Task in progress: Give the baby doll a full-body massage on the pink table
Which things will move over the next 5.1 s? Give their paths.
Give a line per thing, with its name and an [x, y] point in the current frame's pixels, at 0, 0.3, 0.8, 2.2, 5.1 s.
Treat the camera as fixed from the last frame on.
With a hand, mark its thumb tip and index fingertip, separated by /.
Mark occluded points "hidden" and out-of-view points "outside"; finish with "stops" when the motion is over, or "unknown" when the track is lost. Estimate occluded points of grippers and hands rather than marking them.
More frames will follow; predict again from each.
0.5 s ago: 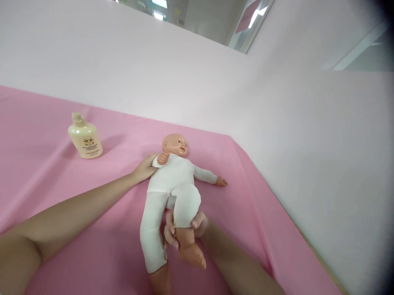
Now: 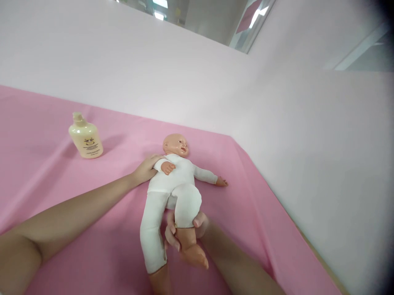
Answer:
left hand: [162, 167]/[168, 160] [161, 168]/[168, 161] [165, 161]/[166, 154] [165, 166]/[167, 159] [161, 161]/[159, 161]
right hand: [196, 220]/[176, 232] [192, 191]/[174, 204] [191, 209]/[170, 220] [187, 201]/[168, 206] [200, 197]/[165, 208]

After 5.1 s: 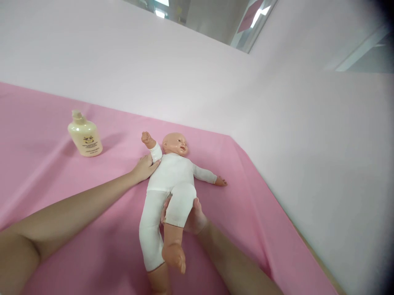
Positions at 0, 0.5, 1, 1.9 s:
left hand: [160, 160]/[159, 160] [159, 161]/[155, 157] [160, 164]/[160, 163] [156, 236]/[160, 234]

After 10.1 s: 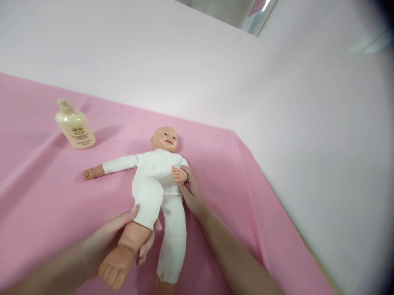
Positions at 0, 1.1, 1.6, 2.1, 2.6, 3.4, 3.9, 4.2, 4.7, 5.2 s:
left hand: [140, 203]/[158, 231] [146, 212]/[161, 237] [145, 209]/[161, 233] [145, 208]/[162, 232] [144, 209]/[160, 226] [150, 211]/[157, 207] [146, 206]/[151, 194] [146, 205]/[152, 199] stops
right hand: [180, 182]/[180, 167] [181, 178]/[182, 165] [185, 177]/[184, 174] [188, 175]/[185, 173] unknown

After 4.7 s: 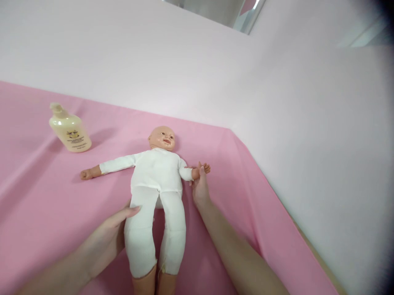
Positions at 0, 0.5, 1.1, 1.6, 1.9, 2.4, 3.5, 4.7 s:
right hand: [201, 165]/[193, 160] [194, 167]/[189, 164] [193, 167]/[187, 168] [188, 169]/[186, 169] [191, 168]/[184, 169] [190, 169]/[185, 169] [194, 167]/[187, 169] [204, 165]/[191, 161]

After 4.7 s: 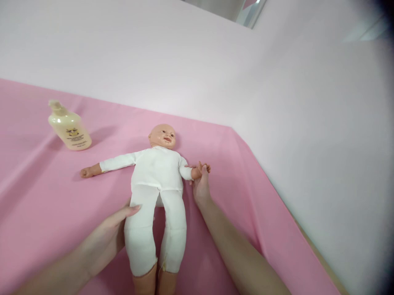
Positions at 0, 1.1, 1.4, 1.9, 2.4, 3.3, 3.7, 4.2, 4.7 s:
right hand: [205, 163]/[192, 160] [195, 165]/[188, 165] stops

